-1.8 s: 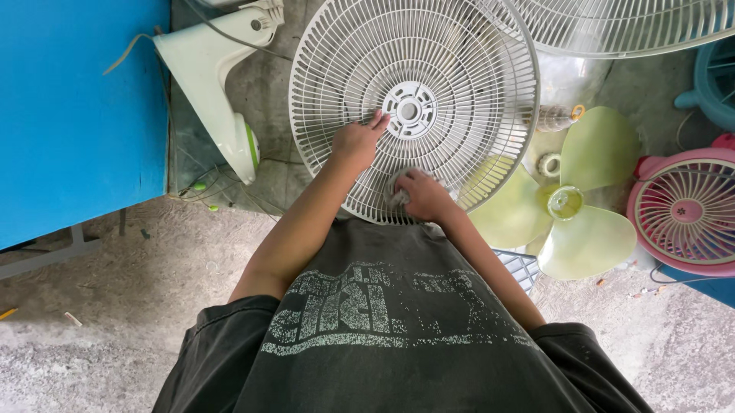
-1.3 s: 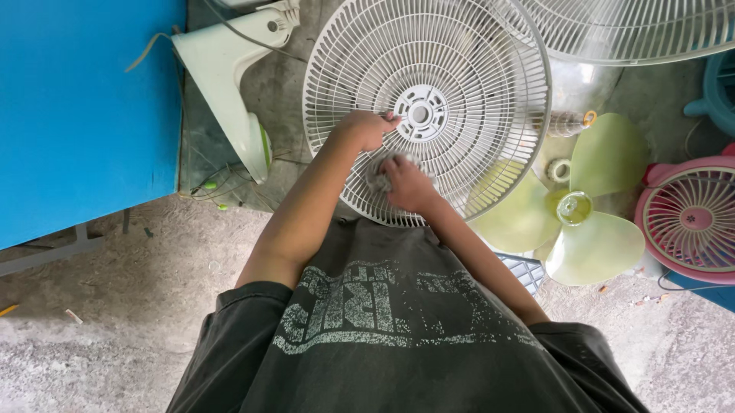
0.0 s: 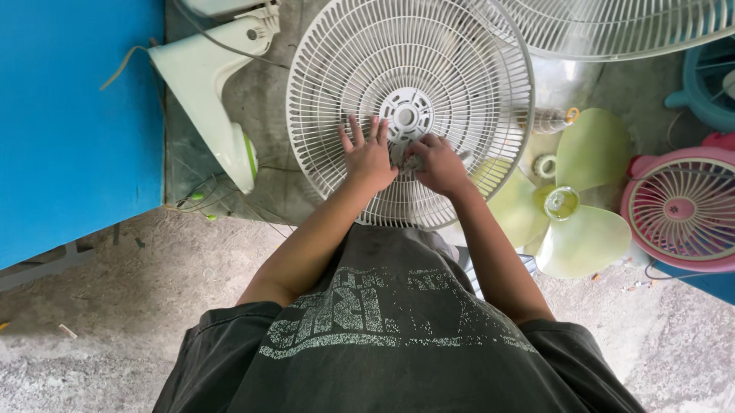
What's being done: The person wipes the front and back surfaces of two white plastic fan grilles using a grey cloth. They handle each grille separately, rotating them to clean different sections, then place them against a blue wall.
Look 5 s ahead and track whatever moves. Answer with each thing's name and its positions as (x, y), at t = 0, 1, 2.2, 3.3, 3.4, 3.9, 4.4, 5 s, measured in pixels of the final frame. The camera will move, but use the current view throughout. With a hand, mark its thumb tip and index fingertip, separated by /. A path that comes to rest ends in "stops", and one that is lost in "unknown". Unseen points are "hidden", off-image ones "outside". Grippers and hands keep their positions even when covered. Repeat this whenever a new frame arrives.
white fan grille with green rim: (407, 115) (401, 115) (399, 112) (401, 109) (403, 108) (400, 110) (402, 108) (401, 94)
grey cloth: (411, 158) (446, 153) (391, 124) (394, 131) (398, 127) (428, 189) (495, 167) (516, 194)
left hand: (395, 170)/(382, 119) (385, 195)/(375, 120) (387, 198)/(373, 125) (386, 194)/(362, 120) (387, 192)/(362, 117) (385, 189)/(362, 119) (391, 191)/(378, 132) (439, 181)/(426, 113)
right hand: (419, 173)/(409, 155) (448, 164)/(453, 141) (395, 135)/(386, 107) (395, 152)/(388, 126) (385, 155)/(377, 126) (420, 187)/(425, 172) (497, 169)/(512, 155) (511, 195)/(527, 190)

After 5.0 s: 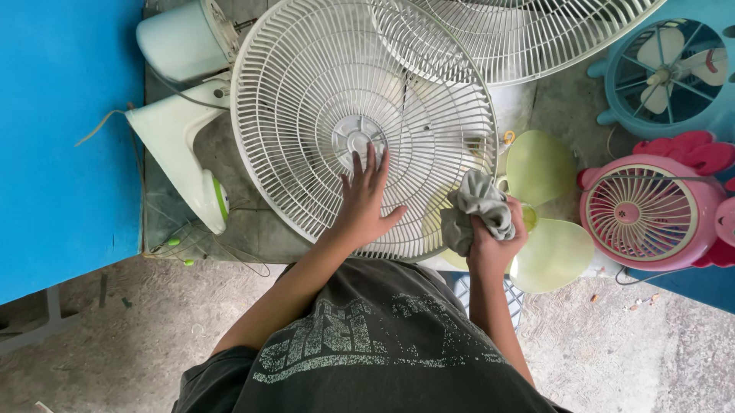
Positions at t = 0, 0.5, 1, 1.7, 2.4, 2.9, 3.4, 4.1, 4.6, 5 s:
white fan grille with green rim: (362, 135) (314, 134) (324, 107) (343, 138) (309, 125) (279, 122) (262, 132) (282, 142) (287, 149) (311, 148)
grey cloth: (475, 210) (454, 262) (502, 187) (383, 137) (370, 165) (385, 155) (384, 172) (395, 191) (372, 170) (368, 177)
left hand: (408, 208)/(385, 149) (444, 188)/(389, 109) (314, 189)/(313, 78) (324, 157)/(339, 90) (267, 125)/(274, 56) (226, 128)/(234, 51) (144, 171)/(205, 39) (187, 151)/(236, 65) (278, 187)/(295, 140) (305, 197)/(317, 158)
right hand: (472, 212)/(484, 206) (455, 281)/(455, 256) (573, 188)/(525, 154) (363, 184)/(365, 165) (353, 207)/(356, 186) (390, 169)/(388, 145) (403, 174)/(395, 157) (410, 152)/(409, 164) (390, 171)/(394, 167) (373, 185)/(363, 171)

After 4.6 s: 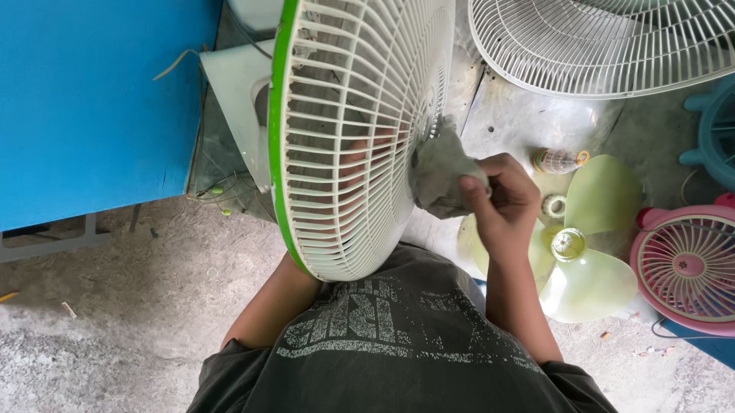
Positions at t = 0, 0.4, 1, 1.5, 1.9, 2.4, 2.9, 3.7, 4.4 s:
white fan grille with green rim: (365, 135) (387, 138) (387, 137) (385, 139) (393, 140) (401, 135) stops
grey cloth: (443, 174) (437, 181) (440, 185) (436, 186) (446, 176) (449, 181) (446, 185) (435, 187) (434, 186)
left hand: (351, 175)/(372, 126) (372, 189)/(387, 149) (376, 185)/(389, 151) (377, 189)/(392, 160) (386, 189)/(401, 164) (393, 181)/(409, 162) (395, 175)/(409, 155) (389, 174)/(401, 149) (392, 175)/(401, 146)
right hand: (464, 179)/(468, 176) (440, 189)/(435, 174) (468, 166)/(462, 163) (440, 175)/(442, 174) (433, 178)/(441, 172) (438, 183)/(444, 174) (439, 186)/(457, 169) (434, 184)/(439, 180) (436, 182)/(439, 179)

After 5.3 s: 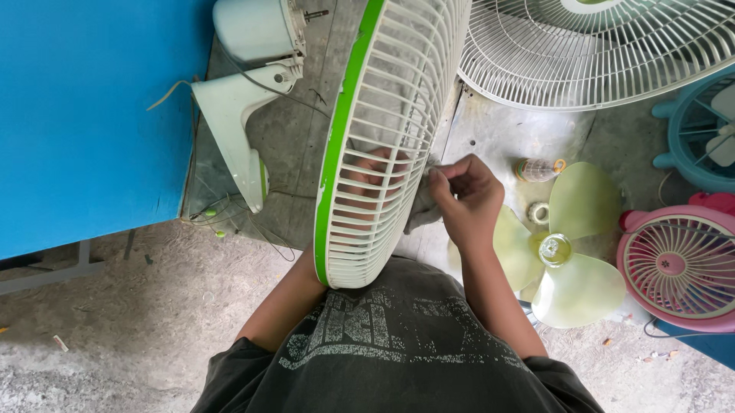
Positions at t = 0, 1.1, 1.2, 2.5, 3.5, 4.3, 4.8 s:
white fan grille with green rim: (390, 140) (403, 131) (405, 127) (407, 124) (405, 109) (395, 112) (400, 114)
grey cloth: (425, 197) (490, 181) (499, 160) (409, 183) (392, 154) (399, 182) (439, 148)
left hand: (395, 173)/(404, 148) (320, 139)/(327, 72) (318, 141)/(327, 78) (339, 139)/(294, 52) (332, 91)/(294, 9) (311, 87)/(269, 15) (302, 116)/(267, 37)
right hand: (433, 175)/(440, 178) (571, 136)/(570, 130) (587, 130)/(584, 111) (405, 187)/(414, 161) (402, 182)/(391, 149) (405, 201)/(386, 178) (450, 167)/(456, 126)

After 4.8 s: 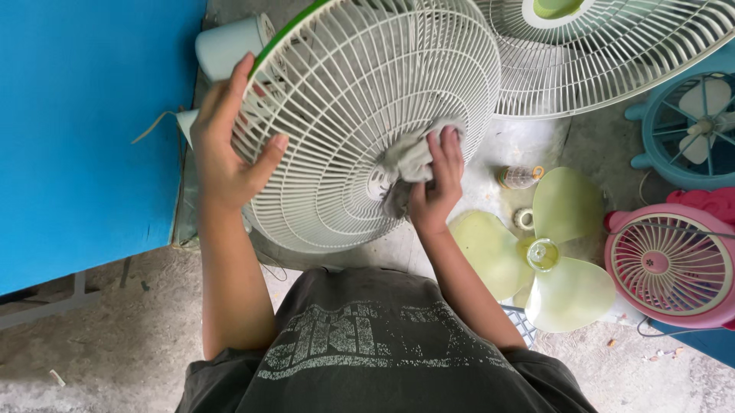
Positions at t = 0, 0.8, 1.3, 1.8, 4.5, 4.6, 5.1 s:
white fan grille with green rim: (373, 128) (387, 135) (397, 127) (403, 135) hidden hidden (406, 136)
grey cloth: (416, 161) (413, 133) (405, 126) (451, 189) (397, 227) (441, 229) (542, 205)
left hand: (282, 135)/(246, 66) (299, 131)/(300, 39) (342, 112)/(339, 18) (305, 133)/(318, 40) unknown
right hand: (428, 178)/(430, 139) (418, 150)/(400, 110) (391, 147)/(377, 100) (474, 178)/(481, 146) (411, 231)/(401, 222) (459, 224)/(453, 214) (577, 188)/(559, 175)

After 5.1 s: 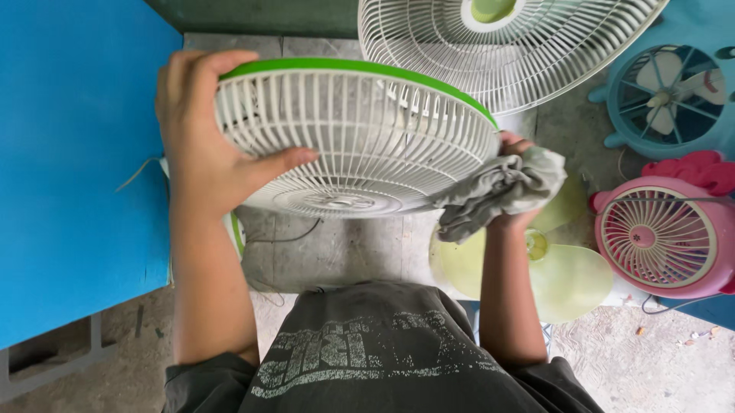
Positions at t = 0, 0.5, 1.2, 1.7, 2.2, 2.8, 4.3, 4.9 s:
white fan grille with green rim: (350, 143) (363, 131) (342, 121) (359, 117) (353, 133) (338, 125) (315, 107) (314, 115)
grey cloth: (503, 189) (535, 128) (454, 71) (422, 136) (424, 106) (452, 147) (381, 168) (435, 186)
left hand: (313, 156)/(244, 77) (278, 168)/(214, 98) (413, 134)/(368, 5) (379, 137)/(356, 29) (371, 158)/(328, 57) (359, 154)/(336, 22) (318, 81)/outside (323, 160)/(276, 95)
right hand: (530, 167)/(514, 158) (562, 59)/(533, 71) (478, 78)/(487, 33) (403, 152)/(412, 137) (404, 130)/(400, 84) (414, 141)/(428, 125) (387, 190)/(374, 167) (454, 170)/(447, 157)

